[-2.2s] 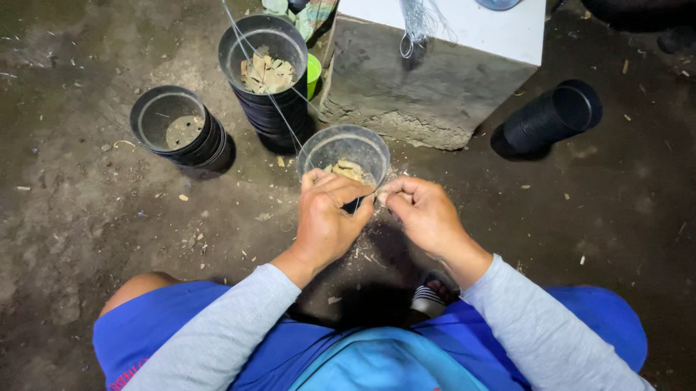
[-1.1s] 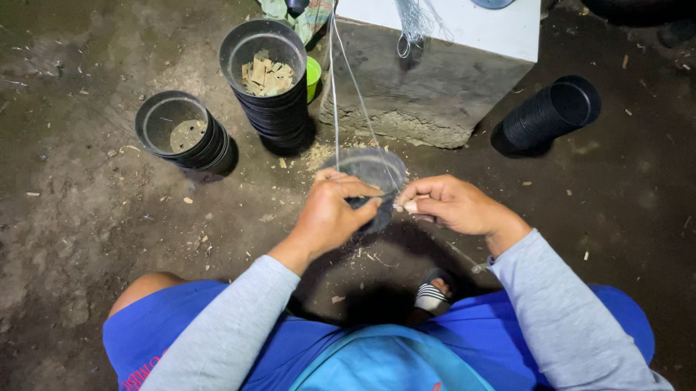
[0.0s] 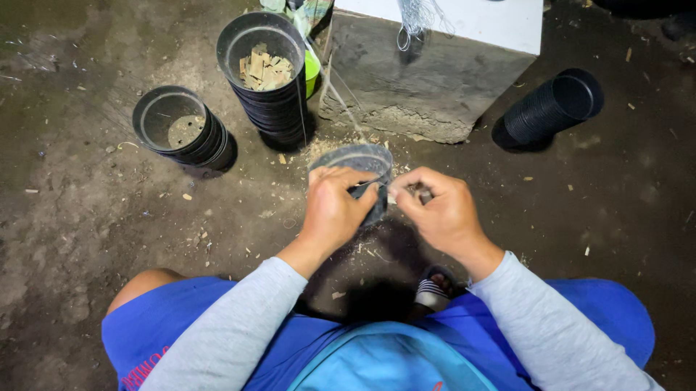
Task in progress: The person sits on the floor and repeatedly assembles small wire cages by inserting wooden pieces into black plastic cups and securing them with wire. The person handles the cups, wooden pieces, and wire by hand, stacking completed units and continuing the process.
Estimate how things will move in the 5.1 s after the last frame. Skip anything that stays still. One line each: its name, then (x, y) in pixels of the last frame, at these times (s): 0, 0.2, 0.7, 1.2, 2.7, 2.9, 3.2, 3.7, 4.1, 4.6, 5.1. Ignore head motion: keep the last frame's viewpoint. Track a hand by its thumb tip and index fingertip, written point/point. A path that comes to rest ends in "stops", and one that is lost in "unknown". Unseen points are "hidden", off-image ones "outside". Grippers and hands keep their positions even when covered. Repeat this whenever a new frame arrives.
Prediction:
black plastic pot with wood chips: (357, 180) (370, 197) (375, 201) (373, 204) (372, 207) (373, 207) (367, 206) (362, 206) (362, 210) (342, 202) (354, 194)
looped wire hanger: (324, 89) (338, 98) (345, 103) (344, 111) (361, 101) (349, 98) (332, 102) (332, 100) (336, 105) (360, 117) (409, 132)
left hand: (376, 189)/(372, 178) (373, 186)/(372, 176) (376, 191)/(375, 181) (379, 199)/(378, 190) (386, 208)/(387, 190) (385, 198)/(388, 191) (376, 195)/(377, 192) (379, 189)/(376, 186) (376, 194)/(375, 191) (387, 211)/(388, 204) (397, 216)/(398, 211)
right hand: (397, 192)/(396, 188) (399, 189)/(400, 188) (404, 182)/(404, 182) (390, 193)/(392, 189) (395, 200)/(394, 200) (395, 201)/(393, 201) (394, 205)/(396, 212) (382, 211)/(382, 203) (384, 210)/(380, 210) (386, 215)/(388, 220) (387, 210)/(389, 208)

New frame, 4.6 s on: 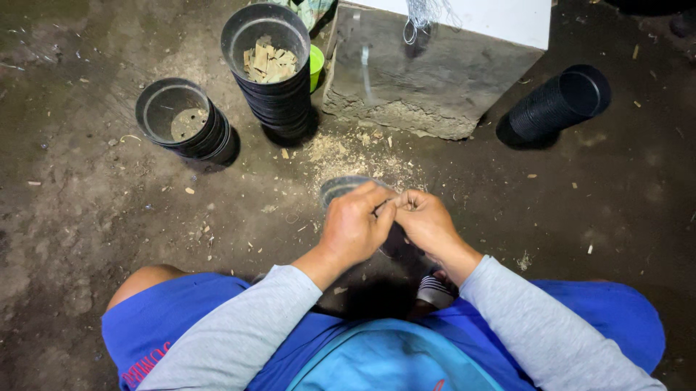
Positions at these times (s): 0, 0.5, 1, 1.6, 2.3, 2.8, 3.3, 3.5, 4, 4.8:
black plastic pot with wood chips: (348, 195) (357, 189) (370, 222) (397, 246) (374, 239) (356, 206) (268, 144) (221, 111) (166, 106) (166, 106)
looped wire hanger: (370, 106) (419, 123) (360, 106) (494, 146) (500, 134) (399, 77) (39, 58) (170, 23) outside hidden
left hand: (394, 204)/(395, 197) (404, 210)/(405, 204) (375, 182)/(373, 176) (415, 224)/(418, 219) (384, 184)/(387, 190) (336, 156)/(336, 165) (163, 130)/(168, 137) (44, 103)/(28, 94) outside (172, 103)/(157, 81)
right hand: (391, 209)/(393, 214) (392, 204)/(394, 203) (390, 208)/(390, 207) (484, 125)/(480, 110) (504, 120)/(507, 118) (426, 174)/(418, 172) (290, 163)/(287, 155) (217, 115)/(215, 107) (144, 96)/(155, 81) (399, 136)/(394, 124)

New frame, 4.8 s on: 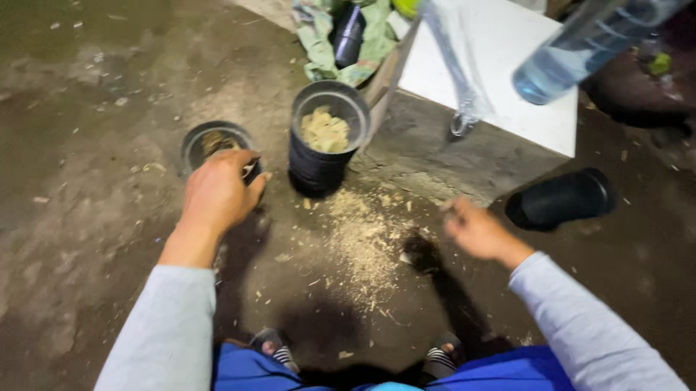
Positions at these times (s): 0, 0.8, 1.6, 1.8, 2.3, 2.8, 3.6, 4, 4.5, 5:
looped wire hanger: hidden hidden hidden hidden (514, 55) (468, 105) (381, 201) (373, 211) (367, 275) (387, 269)
left hand: (265, 177)/(255, 155) (331, 170)/(323, 148) (344, 172)/(336, 147) (348, 171)/(339, 147) (344, 173)/(336, 152) (427, 222)/(421, 206) (382, 191)/(390, 186) (368, 190)/(376, 188) (458, 268)/(460, 255) (471, 279)/(472, 270)
right hand: (452, 223)/(447, 211) (527, 90)/(529, 88) (534, 98)/(534, 99) (515, 101)/(517, 101) (556, 76)/(556, 79) (538, 181)/(535, 184) (433, 341)/(429, 349) (402, 344)/(398, 348) (495, 278)/(502, 244) (485, 278)/(488, 270)

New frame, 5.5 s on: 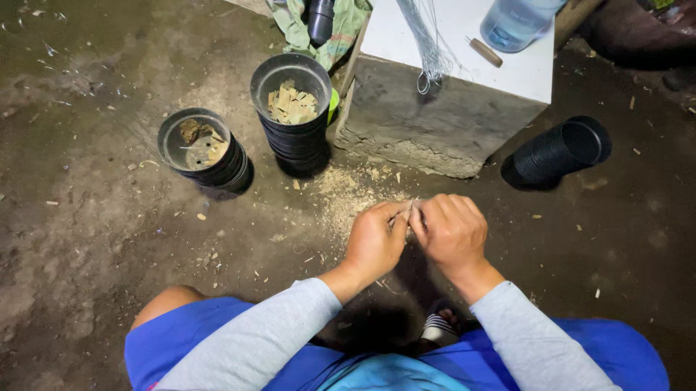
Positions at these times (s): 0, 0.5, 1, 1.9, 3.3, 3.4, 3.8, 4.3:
looped wire hanger: (407, 211) (403, 206) (400, 204) (397, 231) (381, 219) (384, 219) (392, 208) (391, 203)
left hand: (406, 216)/(413, 204) (381, 218)/(381, 217) (386, 202)/(379, 190) (387, 201)/(391, 190) (358, 181)/(355, 169) (367, 188)/(364, 171) (382, 205)/(379, 190) (379, 210)/(382, 199)
right hand: (415, 208)/(426, 212) (465, 192)/(475, 167) (412, 220)/(408, 223) (413, 226)/(408, 232) (395, 258)/(395, 262) (398, 250)/(399, 257) (411, 229)/(407, 234) (416, 225)/(411, 231)

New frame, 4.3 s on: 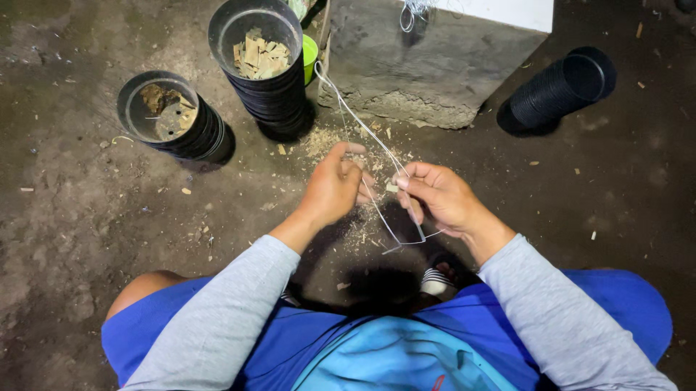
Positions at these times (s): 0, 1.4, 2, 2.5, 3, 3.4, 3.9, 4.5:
looped wire hanger: (374, 157) (364, 198) (402, 172) (399, 200) (403, 182) (364, 182) (330, 165) (363, 120)
left hand: (362, 167)/(365, 154) (347, 151)/(363, 132) (388, 183)/(401, 171) (406, 168)/(409, 161) (397, 168)/(399, 164) (359, 124)/(363, 115) (312, 101)/(315, 93) (321, 72)/(307, 52)
right hand: (402, 180)/(397, 187) (409, 180)/(404, 184) (420, 146)/(416, 139) (414, 157)/(413, 152) (418, 167)/(416, 133) (422, 154)/(418, 144) (379, 248)/(367, 252) (395, 255)/(387, 249)

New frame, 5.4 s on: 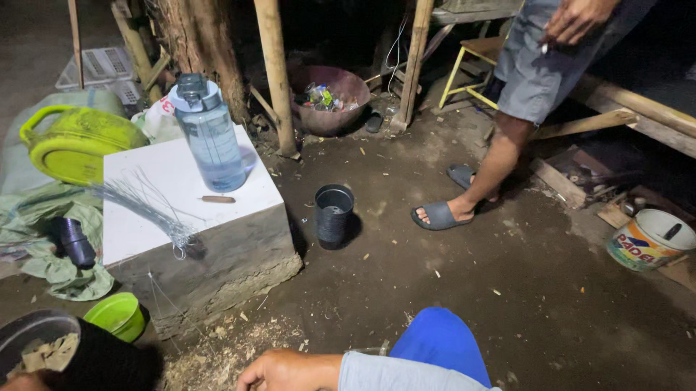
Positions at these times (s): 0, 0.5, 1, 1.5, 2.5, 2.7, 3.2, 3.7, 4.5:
looped wire hanger: (163, 299) (161, 296) (158, 293) (153, 289) (102, 363) (73, 359) (77, 386) (111, 362) (116, 371)
black plastic pot with wood chips: (38, 350) (10, 362) (147, 383) outside outside outside outside outside outside
left hand: (76, 351)/(63, 350) (31, 368)/(13, 372) outside outside outside outside outside outside outside
right hand: outside outside (207, 384)/(196, 373) outside/(168, 389) outside outside outside outside outside

